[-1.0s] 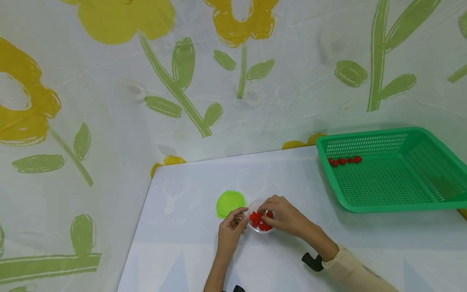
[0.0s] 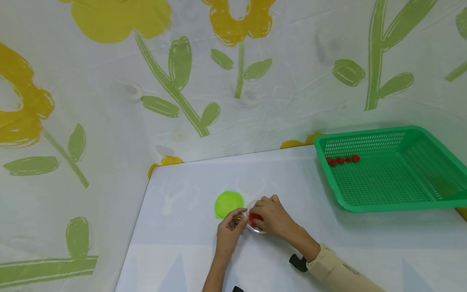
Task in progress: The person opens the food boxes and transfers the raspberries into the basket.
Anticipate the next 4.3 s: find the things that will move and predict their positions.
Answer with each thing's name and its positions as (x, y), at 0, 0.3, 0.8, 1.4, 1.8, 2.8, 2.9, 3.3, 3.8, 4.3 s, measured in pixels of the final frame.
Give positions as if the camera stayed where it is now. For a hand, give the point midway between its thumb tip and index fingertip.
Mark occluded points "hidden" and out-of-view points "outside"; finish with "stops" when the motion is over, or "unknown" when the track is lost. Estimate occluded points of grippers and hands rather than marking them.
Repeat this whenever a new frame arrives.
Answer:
red raspberry: hidden hidden (259, 212) (271, 204) (282, 200) (317, 178) (322, 174) (335, 165) (346, 156) (355, 149)
right hand: (251, 219) (252, 218) (259, 216) (269, 207) (281, 204) (317, 183) (321, 180) (333, 170) (345, 158) (352, 153)

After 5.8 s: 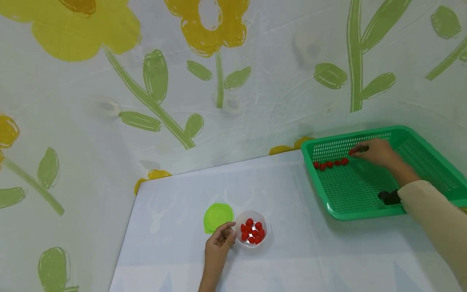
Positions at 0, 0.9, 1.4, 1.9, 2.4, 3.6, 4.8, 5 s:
red raspberry: (352, 152) (350, 160) stops
right hand: (352, 154) (354, 158) (348, 151) (326, 166) (293, 195) (245, 235) stops

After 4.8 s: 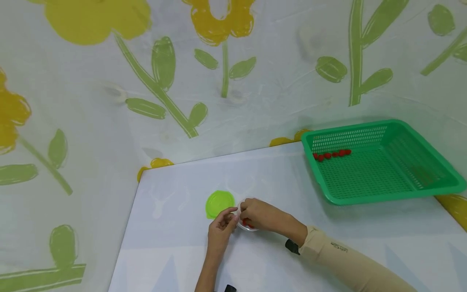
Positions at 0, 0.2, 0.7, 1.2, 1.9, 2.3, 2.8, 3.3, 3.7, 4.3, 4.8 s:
red raspberry: hidden hidden hidden (256, 210) (278, 195) (291, 186) (307, 172) (320, 161) (332, 150) (337, 141) (327, 148)
right hand: (242, 223) (244, 222) (248, 220) (258, 212) (279, 199) (293, 189) (311, 176) (323, 164) (333, 153) (339, 143) (328, 150)

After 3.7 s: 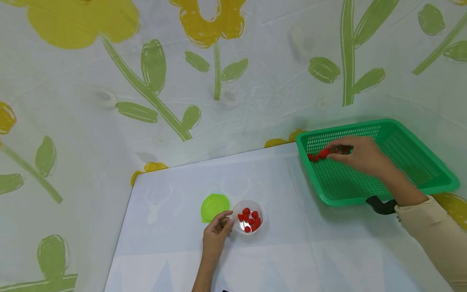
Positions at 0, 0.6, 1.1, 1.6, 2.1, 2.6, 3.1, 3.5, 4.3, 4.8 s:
red raspberry: (325, 152) (331, 142) (321, 149) (315, 158) (314, 162) (313, 166) stops
right hand: (327, 154) (333, 144) (322, 151) (315, 161) (313, 165) (313, 157) (299, 172) (278, 196) (254, 216) (243, 220)

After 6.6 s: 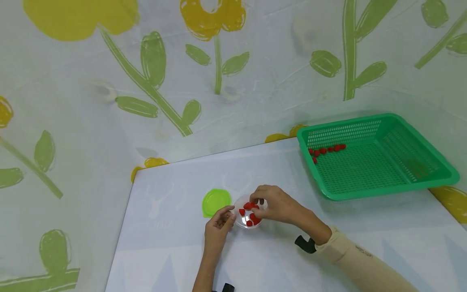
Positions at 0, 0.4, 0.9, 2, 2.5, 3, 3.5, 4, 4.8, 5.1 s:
red raspberry: (255, 206) (261, 199) (271, 194) (302, 169) (317, 158) (326, 148) (330, 140) (326, 144) (318, 153) (318, 154)
right hand: (251, 210) (260, 204) (270, 197) (303, 172) (319, 162) (327, 151) (329, 143) (325, 143) (321, 154) (320, 157)

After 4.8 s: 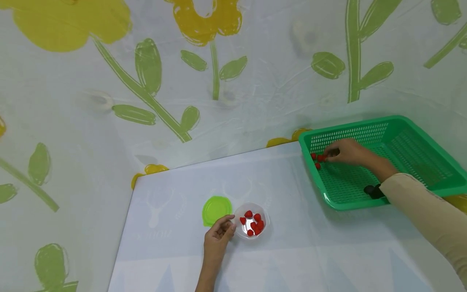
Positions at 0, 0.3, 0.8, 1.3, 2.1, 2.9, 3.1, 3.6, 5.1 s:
right hand: (324, 159) (323, 162) (318, 161) (324, 155) (286, 191) (257, 215) (252, 216) (252, 221) (250, 223)

